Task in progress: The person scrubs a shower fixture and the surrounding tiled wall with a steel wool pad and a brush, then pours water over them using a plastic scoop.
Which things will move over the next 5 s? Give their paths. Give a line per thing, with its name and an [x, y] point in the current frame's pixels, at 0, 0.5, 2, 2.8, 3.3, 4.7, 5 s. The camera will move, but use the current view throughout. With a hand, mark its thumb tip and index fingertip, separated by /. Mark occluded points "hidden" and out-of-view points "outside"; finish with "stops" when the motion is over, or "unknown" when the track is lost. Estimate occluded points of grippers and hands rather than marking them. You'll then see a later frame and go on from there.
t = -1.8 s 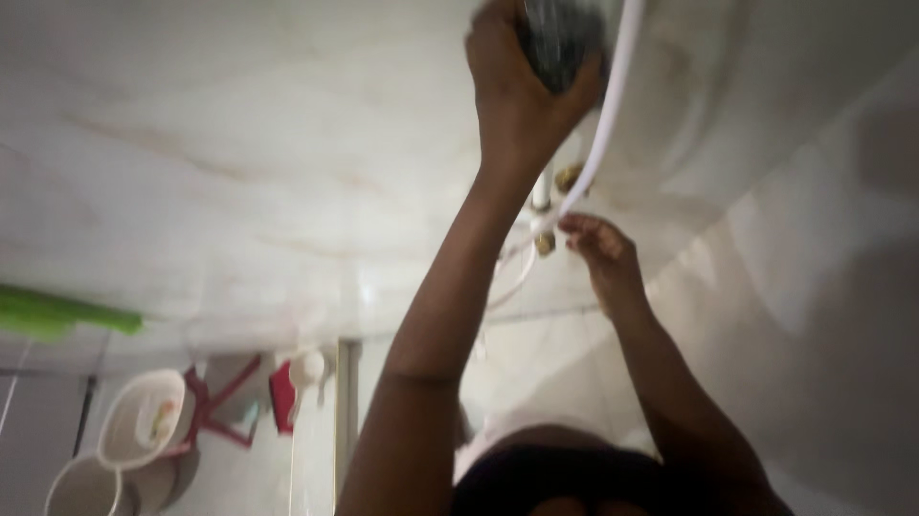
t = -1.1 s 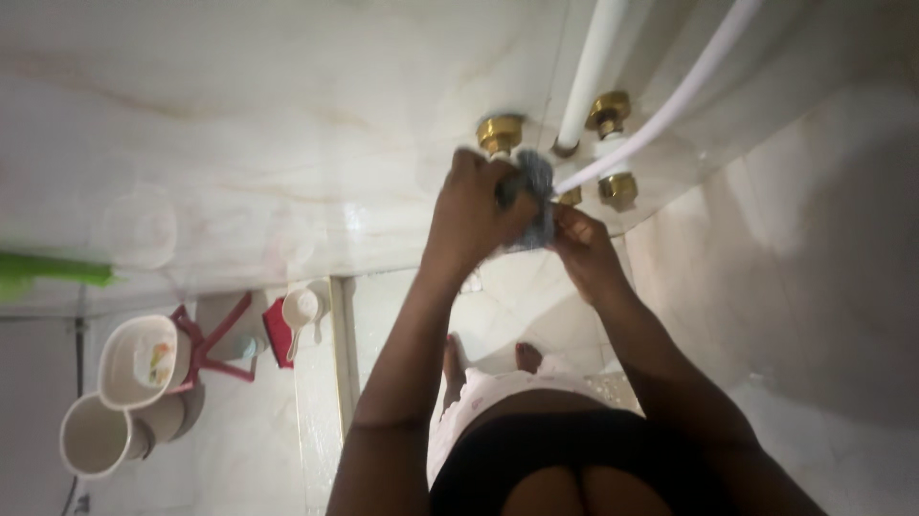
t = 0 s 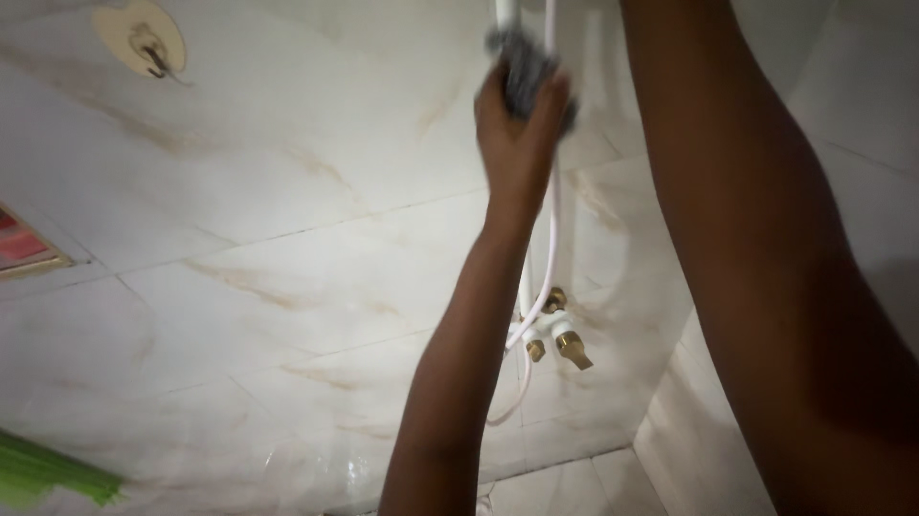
grey steel wool pad: [528, 77] [574, 163] [732, 429] [705, 361] [661, 341] [612, 363] [676, 498]
white and gold handheld shower head: hidden hidden [918, 449] [695, 464] [714, 454] [689, 477] [660, 442]
white shower hose: [553, 244] [675, 316] outside [586, 493] outside outside [570, 486]
left hand: [559, 88]/[523, 67] [594, 182]/[558, 129] [770, 462]/[750, 421] [738, 409]/[717, 362] [676, 380]/[658, 353] [629, 400]/[610, 379] outside
right hand: [653, 95]/[661, 110] [757, 37]/[756, 52] [838, 474]/[775, 454] outside/[690, 506] outside/[708, 510] [742, 509]/outside [709, 484]/outside

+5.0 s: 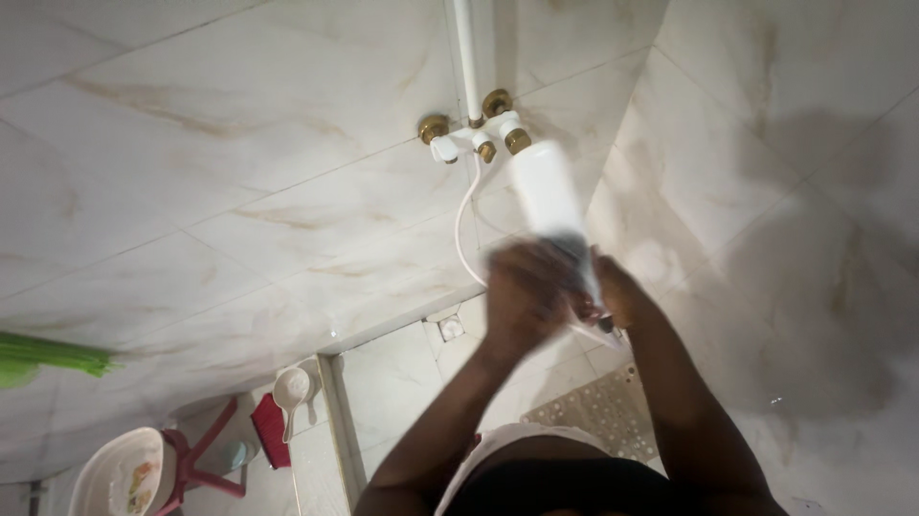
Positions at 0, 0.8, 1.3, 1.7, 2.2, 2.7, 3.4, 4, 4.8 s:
grey steel wool pad: [563, 258] [424, 239] [353, 230] [358, 218] [348, 268] [342, 244] [387, 250] [420, 216] [464, 264]
white and gold handheld shower head: [557, 218] [440, 254] [426, 260] [430, 258] [424, 269] [428, 272] [447, 269] [465, 257] [510, 188]
white shower hose: [471, 269] [563, 273] [565, 286] [568, 289] [564, 290] [564, 295] [575, 293] [581, 301] [535, 296]
left hand: [569, 272]/[563, 274] [453, 263]/[437, 240] [392, 244]/[375, 233] [374, 238]/[360, 231] [367, 273]/[348, 255] [360, 257]/[343, 250] [385, 253]/[367, 239] [423, 226]/[396, 204] [475, 268]/[462, 248]
right hand: [597, 245]/[575, 286] [460, 287]/[465, 278] [443, 293]/[456, 275] [454, 292]/[468, 278] [451, 299]/[463, 280] [453, 302]/[468, 287] [474, 303]/[484, 284] [476, 258]/[476, 277] [519, 222]/[515, 211]

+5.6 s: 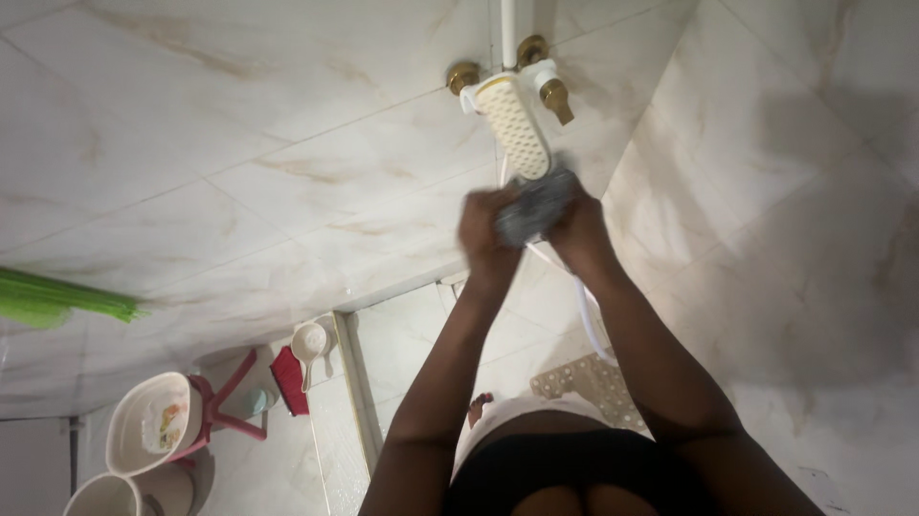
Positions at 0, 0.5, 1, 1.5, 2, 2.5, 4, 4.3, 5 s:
grey steel wool pad: [536, 208] [470, 222] [554, 184] [573, 203] [544, 223] [545, 258] [532, 227] [550, 198] [543, 202]
white and gold handheld shower head: [526, 151] [544, 161] [599, 111] [681, 112] [692, 123] [692, 139] [703, 127] [699, 120] [708, 114]
white shower hose: [577, 294] [575, 287] [541, 330] [485, 255] [496, 255] [516, 337] [486, 335] [501, 336] [518, 355]
left hand: [531, 210]/[512, 195] [476, 232]/[460, 222] [547, 209]/[537, 180] [591, 226]/[566, 189] [576, 226]/[569, 192] [546, 234]/[563, 235] [544, 205]/[547, 206] [569, 223]/[559, 190] [548, 197]/[540, 188]
right hand: [539, 207]/[547, 178] [544, 214]/[550, 188] [581, 161]/[569, 146] [638, 131]/[640, 136] [642, 139]/[642, 146] [653, 148]/[643, 149] [687, 132]/[666, 131] [669, 134]/[654, 134] [681, 134]/[653, 133]

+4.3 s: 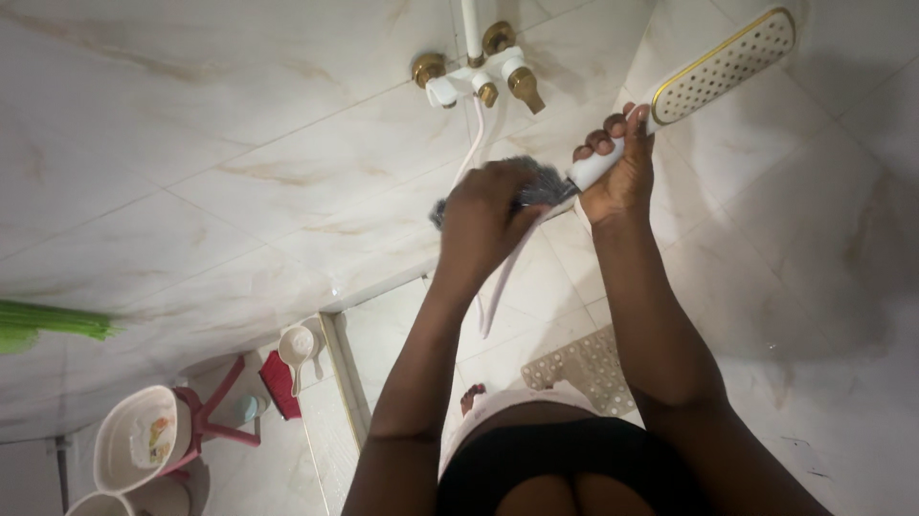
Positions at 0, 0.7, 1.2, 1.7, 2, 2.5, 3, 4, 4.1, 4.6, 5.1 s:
grey steel wool pad: [524, 186] [519, 189] [521, 188] [528, 198] [527, 197] [534, 200] [536, 203] [528, 207] [522, 189] [531, 188] [505, 182]
white and gold handheld shower head: [675, 97] [682, 91] [677, 94] [685, 93] [689, 104] [704, 134] [711, 133] [688, 137] stops
white shower hose: [484, 327] [499, 346] [516, 345] [512, 343] [503, 340] [482, 331] [460, 272] [462, 266] [492, 336] [485, 346] [493, 338]
left hand: [544, 212]/[533, 178] [524, 184]/[516, 175] [553, 220]/[567, 208] [555, 231]/[571, 215] [552, 225]/[563, 219] [532, 220]/[539, 185] [599, 238]/[605, 227] [588, 238]/[604, 229] [583, 230]/[599, 217] [523, 201]/[530, 171] [582, 215]/[588, 202]
right hand: [644, 113]/[630, 113] [655, 114]/[627, 114] [651, 115]/[625, 119] [647, 120]/[624, 126] [650, 126]/[626, 129] [676, 112]/[663, 152] [652, 132]/[654, 162] [629, 134]/[639, 173] [628, 137]/[637, 172] [631, 129]/[645, 172] [633, 129]/[644, 168]

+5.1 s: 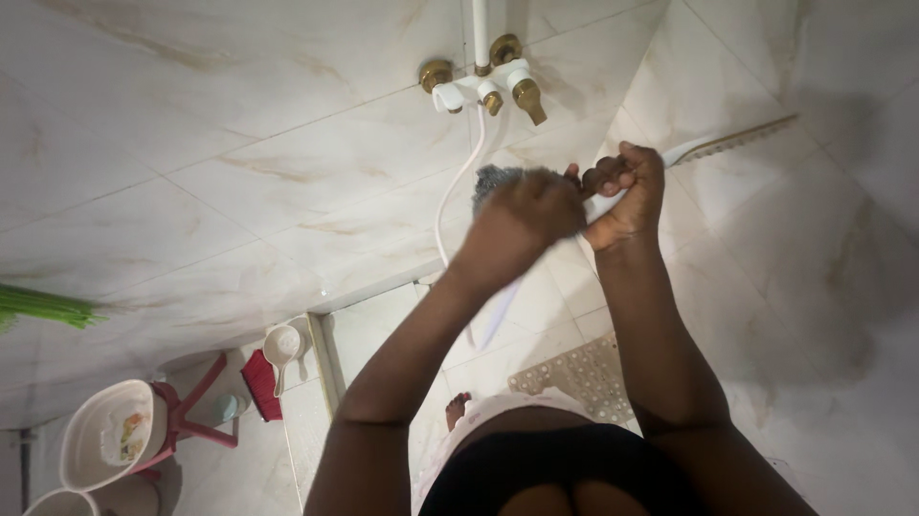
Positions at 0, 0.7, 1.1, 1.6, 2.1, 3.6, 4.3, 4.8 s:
grey steel wool pad: [503, 186] [534, 227] [573, 216] [565, 178] [596, 50] outside outside outside
white and gold handheld shower head: [681, 153] [679, 155] [680, 135] [694, 138] [580, 163] outside hidden hidden
white shower hose: [480, 341] [482, 340] [505, 342] [472, 285] [515, 253] [430, 131] outside outside
left hand: [575, 224]/[581, 213] [549, 212]/[547, 187] [581, 221]/[587, 190] [581, 200]/[560, 157] [611, 80]/[604, 51] outside outside outside
right hand: [629, 146]/[637, 185] [658, 135]/[665, 176] [659, 147]/[656, 162] [674, 145]/[650, 145] [601, 179]/[567, 190] outside unknown

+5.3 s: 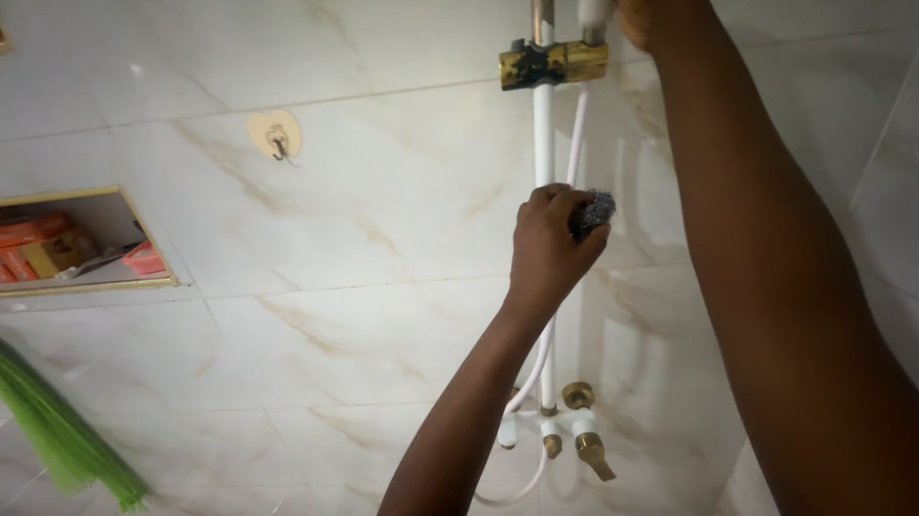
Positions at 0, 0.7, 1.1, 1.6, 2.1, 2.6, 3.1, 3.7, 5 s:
grey steel wool pad: [590, 214] [547, 187] [543, 314] [436, 164] [529, 298] [516, 292] [620, 403] [625, 464] outside
white and gold handheld shower head: [595, 17] [624, 3] [624, 3] [624, 3] [624, 3] [624, 3] hidden hidden hidden
white shower hose: [543, 358] [555, 301] [555, 301] [555, 301] [621, 327] [625, 330] [613, 326] stops
left hand: [601, 228]/[587, 199] [558, 199]/[540, 196] [549, 316]/[535, 307] [436, 173]/[449, 146] [529, 314]/[557, 302] [523, 314]/[540, 309] [628, 440]/[604, 399] [668, 483]/[661, 453] outside
right hand: outside [585, 245]/[570, 226] [563, 368]/[572, 357] [600, 335]/[601, 325] [598, 358]/[611, 333] [626, 375]/[614, 354] [730, 457]/[682, 428] outside/[678, 514] outside

